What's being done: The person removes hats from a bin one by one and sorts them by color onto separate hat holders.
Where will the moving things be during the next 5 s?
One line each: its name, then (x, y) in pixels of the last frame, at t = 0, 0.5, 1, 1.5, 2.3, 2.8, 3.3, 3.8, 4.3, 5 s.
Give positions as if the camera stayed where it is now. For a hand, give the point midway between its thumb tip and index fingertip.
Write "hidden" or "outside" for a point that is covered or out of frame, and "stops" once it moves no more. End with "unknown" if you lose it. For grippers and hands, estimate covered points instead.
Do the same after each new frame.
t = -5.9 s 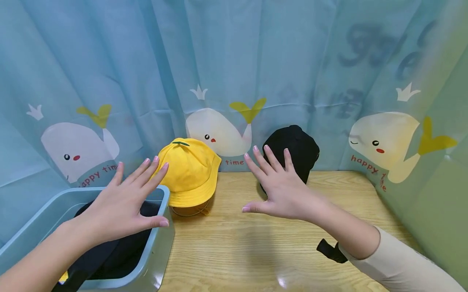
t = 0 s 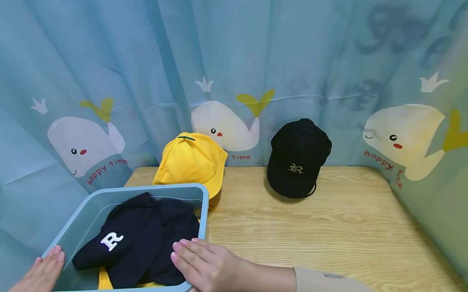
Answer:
light blue plastic bin: (130, 238) (151, 237) (170, 234) (190, 232) (214, 228) (227, 226) (244, 227) (257, 226) (274, 227) (278, 228)
right hand: (176, 273) (197, 274) (218, 274) (240, 273) (274, 265) (291, 266) (310, 267) (327, 266) (346, 267) (359, 261)

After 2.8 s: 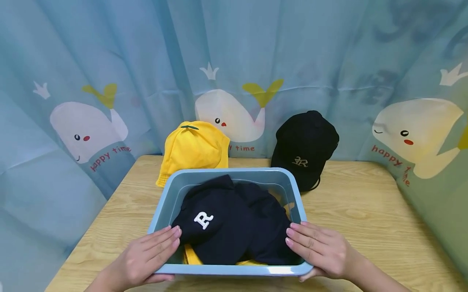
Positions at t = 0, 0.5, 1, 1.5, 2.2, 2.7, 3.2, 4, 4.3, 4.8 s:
light blue plastic bin: (230, 220) (246, 222) (260, 221) (277, 223) stops
left hand: (178, 261) (197, 262) (212, 260) (230, 260) (224, 263) stops
right hand: (293, 263) (313, 265) (330, 264) (350, 266) (365, 261) (352, 242) (298, 227) (240, 193) (232, 191) (227, 197)

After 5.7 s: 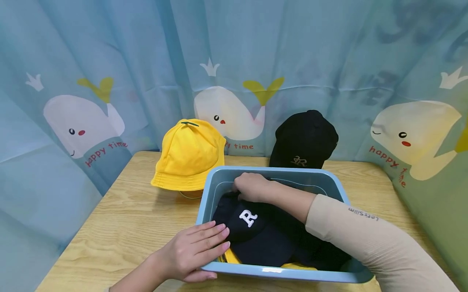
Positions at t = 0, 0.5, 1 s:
right hand: (238, 199) (236, 189) unknown

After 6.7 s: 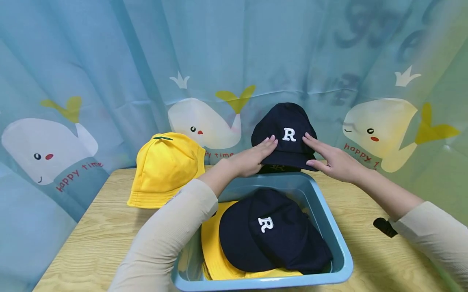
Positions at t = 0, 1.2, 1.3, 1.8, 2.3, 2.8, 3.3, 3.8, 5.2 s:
navy cap with white R: (285, 136) (288, 147) (289, 147) (283, 147) stops
left hand: (270, 151) (268, 161) (267, 162) (253, 170) (240, 191) (224, 243) (221, 267) (217, 274) (217, 274)
right hand: (306, 150) (307, 173) (309, 174) (317, 170) (311, 166) (285, 170) (261, 191) (253, 207) (258, 214)

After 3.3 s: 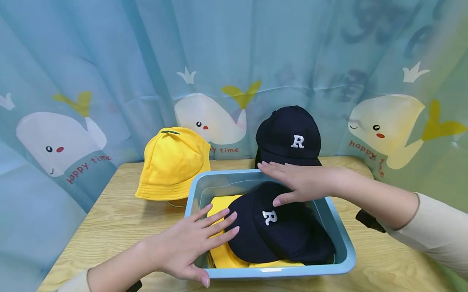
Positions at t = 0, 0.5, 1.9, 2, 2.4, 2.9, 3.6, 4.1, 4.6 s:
navy cap with white R: (276, 225) (276, 225) (269, 226) (268, 226) (268, 222) (267, 198) (271, 190) (268, 178) hidden
left hand: (226, 257) (223, 263) (222, 263) (222, 263) (222, 264) (221, 263) (221, 257) (217, 262) unknown
right hand: (266, 185) (258, 201) (263, 208) (264, 207) (265, 203) (269, 182) (275, 169) (277, 149) unknown

